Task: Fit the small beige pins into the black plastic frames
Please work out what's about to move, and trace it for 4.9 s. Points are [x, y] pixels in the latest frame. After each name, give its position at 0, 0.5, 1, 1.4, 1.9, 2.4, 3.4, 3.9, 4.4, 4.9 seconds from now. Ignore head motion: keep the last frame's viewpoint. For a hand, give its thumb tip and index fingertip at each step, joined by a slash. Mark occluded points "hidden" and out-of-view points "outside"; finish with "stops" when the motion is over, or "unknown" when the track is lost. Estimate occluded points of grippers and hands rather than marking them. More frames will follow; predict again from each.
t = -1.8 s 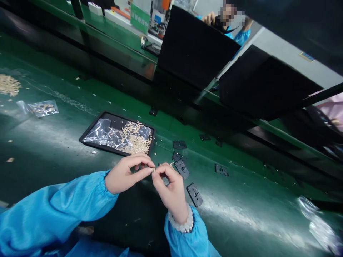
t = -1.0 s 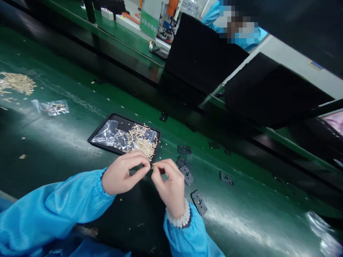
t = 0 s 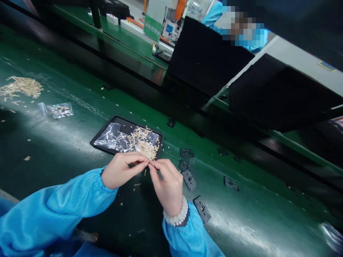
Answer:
black plastic frame: [199, 133] [199, 133] [209, 136] [172, 157] [164, 179] [159, 185] [156, 181] [156, 181] [154, 182] [152, 185]
small beige pin: [149, 162] [148, 158] [148, 157] [165, 170] [164, 181] [155, 190] [147, 191] [151, 190] [151, 193] [152, 193]
left hand: [146, 163]/[149, 165] [148, 160]/[147, 162] [150, 158]/[148, 160] [163, 168]/[161, 172] [160, 178]/[161, 183] [156, 167]/[154, 163] [156, 170]/[153, 164] [154, 164]/[151, 165] [149, 168]/[148, 166] [146, 174]/[143, 169]
right hand: [153, 166]/[149, 165] [166, 151]/[163, 152] [206, 134]/[207, 131] [172, 159]/[171, 159] [164, 183]/[165, 187] [159, 189]/[157, 199] [150, 189]/[151, 200] [153, 191]/[151, 199] [157, 196]/[153, 202] [158, 200]/[155, 197]

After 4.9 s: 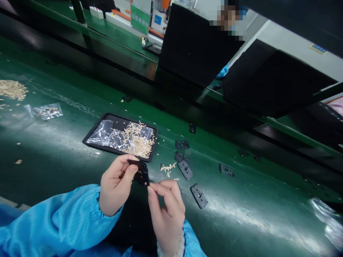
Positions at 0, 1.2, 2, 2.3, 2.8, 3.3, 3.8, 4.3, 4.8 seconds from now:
black plastic frame: [139, 172] [144, 166] [185, 124] [200, 133] stops
small beige pin: [146, 183] [147, 174] hidden hidden hidden hidden hidden hidden hidden
small beige pin: hidden hidden hidden hidden hidden [173, 170] [164, 170] [160, 171] [154, 171]
left hand: [138, 165]/[135, 161] [149, 160]/[148, 162] [152, 152]/[155, 151] [167, 164]/[169, 166] [178, 168]/[175, 166] [170, 171]/[171, 173] [167, 171]/[163, 174] [162, 171]/[158, 176] [149, 172]/[155, 173]
right hand: [153, 190]/[148, 187] [147, 180]/[148, 173] [188, 135]/[184, 132] [198, 146]/[195, 145] [190, 180]/[185, 179] [174, 173]/[172, 175] [165, 176]/[162, 176] [161, 177]/[158, 176] [160, 174]/[154, 171]

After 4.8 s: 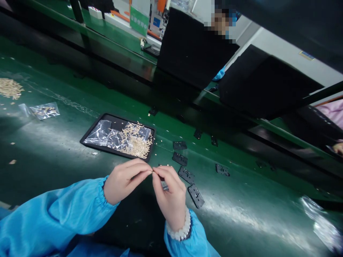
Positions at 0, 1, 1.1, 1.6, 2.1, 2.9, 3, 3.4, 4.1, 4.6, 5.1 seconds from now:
black plastic frame: [180, 145] [180, 145] [180, 145] [180, 145] [180, 145] [182, 143] [183, 143] [179, 179] [162, 168] [162, 169] [162, 171]
small beige pin: [152, 171] [135, 155] [135, 157] [137, 159] [145, 157] [201, 184] [202, 182] [200, 191] [162, 185] [160, 183] [158, 182]
left hand: [147, 171]/[153, 173] [132, 154]/[134, 158] [132, 156]/[135, 158] [132, 158]/[137, 161] [140, 153]/[143, 158] [184, 147]/[183, 142] [182, 147]/[183, 141] [178, 187]/[183, 166] [162, 165]/[170, 159] [164, 171]/[170, 160] [168, 170]/[168, 162]
right hand: [158, 174]/[152, 171] [139, 158]/[134, 157] [140, 159]/[133, 157] [141, 162]/[134, 163] [150, 156]/[145, 150] [205, 185]/[201, 190] [205, 184]/[201, 189] [204, 194]/[197, 199] [163, 184]/[163, 193] [161, 184]/[161, 193] [159, 185]/[159, 192]

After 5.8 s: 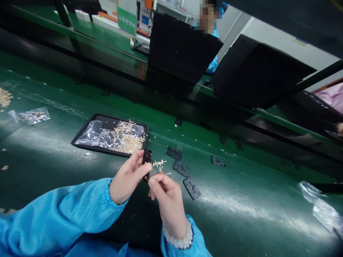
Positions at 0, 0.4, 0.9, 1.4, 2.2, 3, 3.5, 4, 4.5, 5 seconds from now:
black plastic frame: [147, 164] [143, 164] [144, 162] [146, 166] [146, 167] [218, 128] hidden hidden hidden hidden
black plastic frame: [205, 126] [205, 126] [205, 126] [205, 126] [205, 126] [218, 131] [220, 132] [180, 156] [160, 146] [158, 144]
small beige pin: [148, 179] [149, 179] [147, 172] [148, 173] [148, 171] hidden hidden hidden hidden hidden
small beige pin: hidden hidden hidden hidden hidden hidden hidden hidden [159, 160] [153, 163]
left hand: [153, 163]/[150, 157] [153, 166]/[147, 160] [151, 157]/[148, 161] [150, 162]/[151, 165] [151, 160]/[153, 168] [157, 169]/[161, 176] [152, 153]/[160, 158] [162, 161]/[161, 162] [157, 160]/[157, 162] [153, 162]/[153, 163]
right hand: [150, 179]/[148, 187] [152, 184]/[148, 184] [157, 177]/[153, 174] [152, 175]/[150, 175] [151, 178]/[151, 165] [212, 128]/[214, 126] [215, 135]/[219, 134] [179, 162]/[181, 153] [163, 149]/[164, 145] [151, 166]/[150, 170]

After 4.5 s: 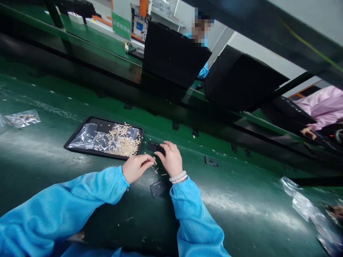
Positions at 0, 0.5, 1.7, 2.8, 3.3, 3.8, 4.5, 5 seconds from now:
black plastic frame: [155, 148] [153, 146] [153, 146] [153, 146] [153, 146] [158, 147] [136, 164] [135, 165]
small beige pin: [154, 161] [148, 164] [123, 154] [121, 148] [141, 154] [176, 163] [150, 179] [138, 181]
left hand: [152, 162]/[152, 164] [149, 163]/[149, 165] [122, 155]/[124, 159] [120, 150]/[123, 153] [139, 153]/[140, 157] [157, 147]/[161, 148] [146, 160]/[140, 161] [145, 160]/[139, 162]
right hand: [158, 150]/[159, 147] [147, 167]/[146, 171] [138, 148]/[136, 151] [134, 144]/[133, 148] [142, 153]/[142, 157] [179, 163]/[178, 167] [152, 177]/[150, 186] [140, 179]/[141, 189]

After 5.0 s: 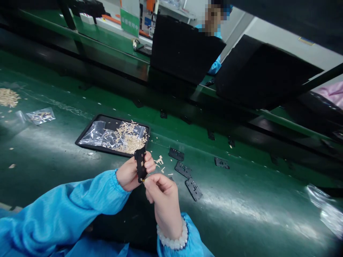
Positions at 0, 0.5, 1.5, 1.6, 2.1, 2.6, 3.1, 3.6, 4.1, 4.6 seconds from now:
black plastic frame: [140, 164] [142, 165] [143, 164] [143, 164] [142, 158] [149, 164] [149, 163] [156, 162] [212, 127] hidden
black plastic frame: [186, 119] [186, 119] [186, 119] [186, 119] [186, 119] [186, 119] [186, 119] [186, 119] [207, 127] [216, 131]
small beige pin: [143, 181] [144, 180] [145, 179] [146, 178] [145, 171] [149, 172] [149, 173] [157, 173] hidden hidden
left hand: [151, 160]/[145, 161] [153, 161]/[146, 162] [141, 157]/[142, 158] [139, 157]/[140, 158] [140, 152]/[141, 155] [151, 159]/[153, 164] [153, 158]/[150, 166] [157, 157]/[157, 161] [163, 165]/[163, 164] [151, 153]/[158, 153]
right hand: [145, 178]/[146, 188] [146, 180]/[149, 191] [151, 183]/[147, 186] [151, 184]/[147, 184] [141, 194]/[138, 186] [152, 175]/[151, 164] [150, 178]/[145, 171] [161, 170]/[158, 167] [208, 125]/[209, 123] [212, 134]/[215, 133]

